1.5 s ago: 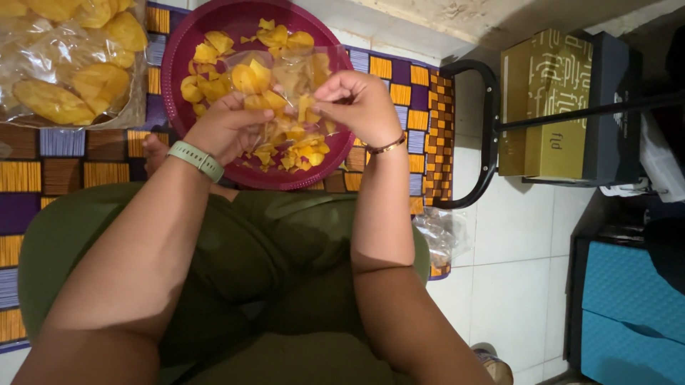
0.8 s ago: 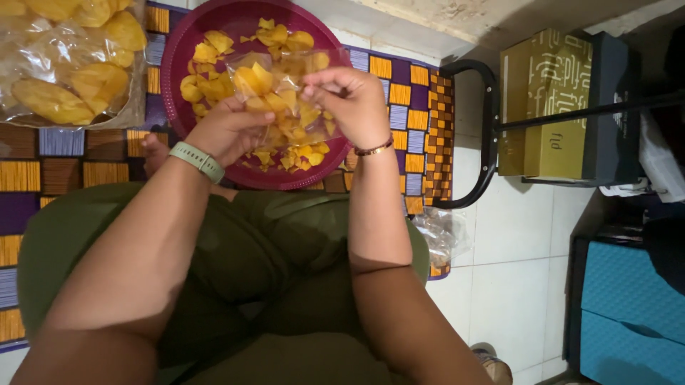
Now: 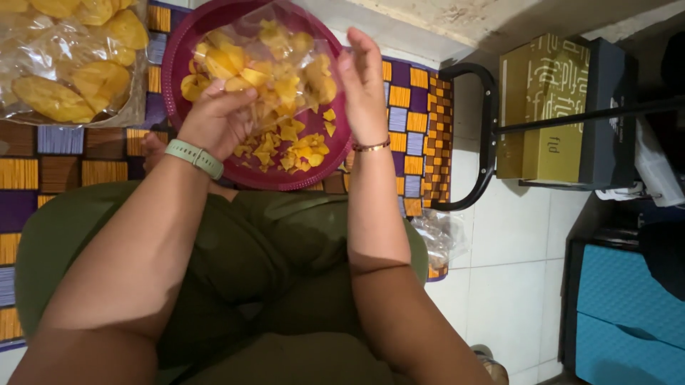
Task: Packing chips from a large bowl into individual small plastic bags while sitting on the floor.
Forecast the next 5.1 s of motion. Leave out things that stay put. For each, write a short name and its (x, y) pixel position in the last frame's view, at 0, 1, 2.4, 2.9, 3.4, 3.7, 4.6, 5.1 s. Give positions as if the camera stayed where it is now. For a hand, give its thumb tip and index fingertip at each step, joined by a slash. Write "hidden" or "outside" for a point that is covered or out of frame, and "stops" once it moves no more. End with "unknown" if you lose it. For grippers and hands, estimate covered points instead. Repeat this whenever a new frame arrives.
small clear bag filled with chips: (262, 73) (289, 131) (241, 49) outside outside outside outside outside
left hand: (249, 93)/(240, 69) (257, 97)/(264, 83) (221, 50)/(206, 28) outside outside outside outside (17, 149)/outside
right hand: (334, 63)/(340, 33) (320, 94)/(303, 83) (326, 87)/(324, 42) (322, 87)/(313, 57) (319, 85)/(310, 60) (319, 86)/(309, 60) (266, 97)/(265, 78) (200, 110)/(207, 87)

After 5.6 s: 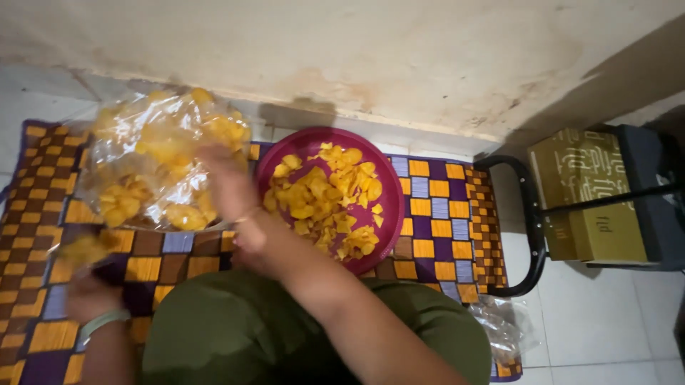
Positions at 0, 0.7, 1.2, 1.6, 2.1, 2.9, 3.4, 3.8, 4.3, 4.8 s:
small clear bag filled with chips: (120, 198) (112, 171) (123, 172) (126, 150) (149, 113) (136, 121) (152, 123) stops
small clear bag with a few chips: (86, 251) (142, 263) stops
left hand: (79, 276)/(88, 274) (147, 188)/(107, 163) (143, 189)/(97, 172) (199, 177)/(130, 140) (214, 145)/(164, 104) (155, 155)/(131, 128) (134, 329)/(128, 311) (218, 377)/(220, 360) (266, 362)/(271, 347) (269, 346)/(273, 333)
right hand: (223, 171)/(195, 151) (302, 193)/(289, 166) (427, 234)/(430, 212) (414, 237)/(420, 215) (418, 237)/(422, 217) (424, 238)/(429, 220) (490, 308)/(495, 307) (450, 381)/(447, 381) (467, 346)/(486, 326) (472, 331)/(483, 321)

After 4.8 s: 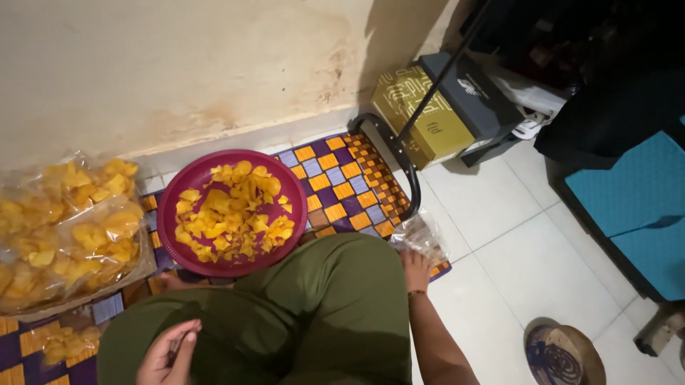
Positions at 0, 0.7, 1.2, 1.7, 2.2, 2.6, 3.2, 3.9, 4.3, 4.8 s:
small clear plastic bag: hidden (426, 260) (419, 239) (246, 183) (229, 207) (213, 200) (232, 218) (234, 224) stops
left hand: (195, 341)/(195, 328) (201, 338)/(202, 326) (199, 259)/(204, 244) (247, 223)/(241, 198) (202, 203)/(236, 215) (217, 219)/(206, 199) (227, 216)/(234, 204) (233, 225)/(238, 217) stops
right hand: (398, 261)/(403, 250) (417, 274)/(418, 279) (432, 239)/(429, 231) (269, 185)/(276, 184) (243, 208)/(243, 201) (228, 219)/(231, 192) (225, 209)/(224, 195) (232, 206)/(227, 202) (231, 209)/(228, 202) (238, 205)/(232, 199)

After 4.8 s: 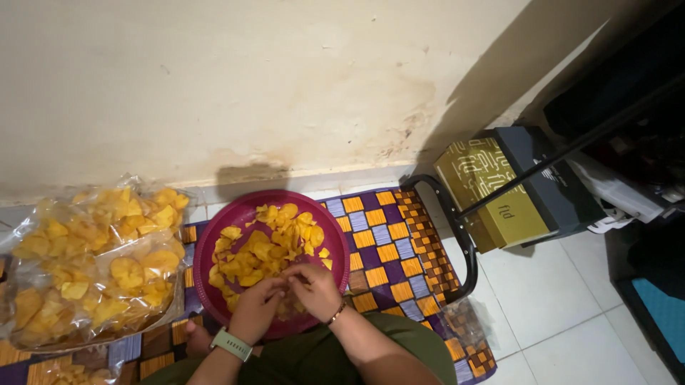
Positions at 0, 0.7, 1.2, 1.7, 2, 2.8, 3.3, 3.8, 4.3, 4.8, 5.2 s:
small clear plastic bag: (287, 297) (294, 292) (281, 295) (277, 294) (278, 290) (283, 291) (297, 297) (272, 308) (240, 272) (262, 292) (265, 298)
left hand: (280, 297)/(285, 284) (277, 298)/(283, 285) (274, 299)/(262, 263) (272, 289)/(268, 289) (274, 296)/(280, 285) (265, 300)/(272, 272) (282, 316)/(286, 300) (256, 299)/(259, 281) (226, 283)/(225, 270) (248, 297)/(248, 276) (256, 300)/(258, 273)
right hand: (292, 281)/(287, 274) (307, 268)/(306, 267) (283, 294)/(284, 277) (280, 289)/(281, 284) (294, 277)/(293, 281) (307, 268)/(304, 267) (315, 278)/(312, 272) (318, 264)/(315, 261) (299, 283)/(299, 279) (277, 268)/(279, 266) (274, 276)/(275, 272)

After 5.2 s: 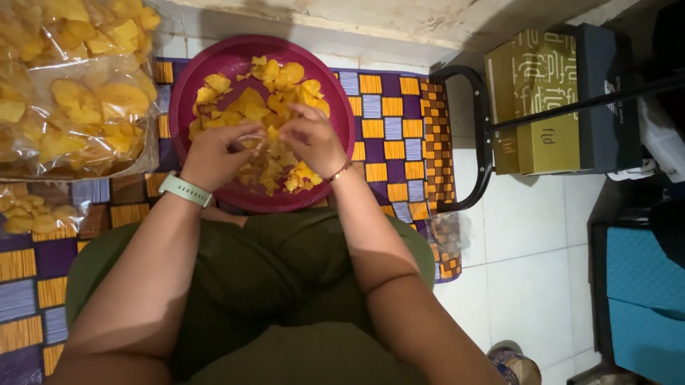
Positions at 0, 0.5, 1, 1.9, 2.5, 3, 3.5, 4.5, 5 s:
small clear plastic bag: (265, 155) (268, 154) (273, 153) (274, 158) (286, 322) outside (230, 341) (262, 104) (248, 98)
single yellow chip: (273, 134) (274, 122) (278, 119) (281, 142) (285, 327) (264, 355) (214, 274) (256, 141) (234, 138)
left hand: (255, 155)/(261, 125) (252, 151)/(259, 118) (257, 154)/(265, 121) (259, 143)/(223, 98) (260, 319)/(270, 291) (242, 372)/(256, 343) (184, 294)/(199, 261) (244, 151)/(260, 109) (206, 128)/(226, 111)
right hand: (279, 133)/(281, 129) (283, 120)/(285, 116) (286, 122)/(285, 117) (304, 152)/(295, 145) (312, 360)/(307, 358) outside (292, 354)/(256, 348) (295, 150)/(289, 135) (292, 140)/(279, 137)

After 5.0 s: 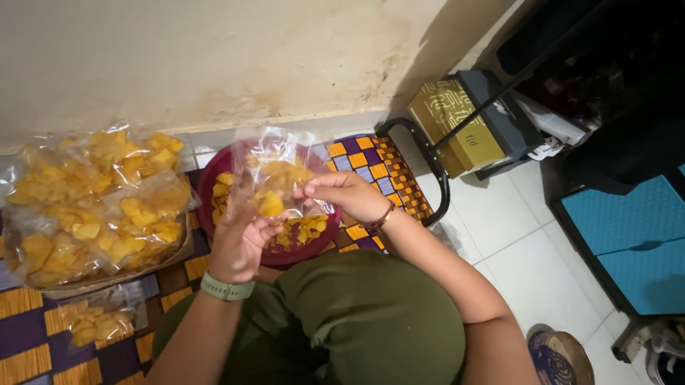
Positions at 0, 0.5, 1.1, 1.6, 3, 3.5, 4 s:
small clear plastic bag: (274, 174) (253, 190) (248, 209) (249, 213) (234, 187) (204, 183) (209, 186)
single yellow chip: (270, 203) (251, 224) (246, 238) (241, 243) (246, 215) hidden hidden
left hand: (252, 202)/(260, 188) (246, 210)/(256, 185) (243, 226)/(246, 201) (238, 232)/(245, 206) (239, 205)/(233, 173) (199, 197)/(187, 179) (205, 201)/(191, 184)
right hand: (309, 189)/(299, 192) (303, 213)/(285, 207) (300, 201)/(286, 196) (301, 204)/(285, 198) (290, 193)/(281, 182) (320, 221)/(319, 207) (254, 209)/(258, 207)

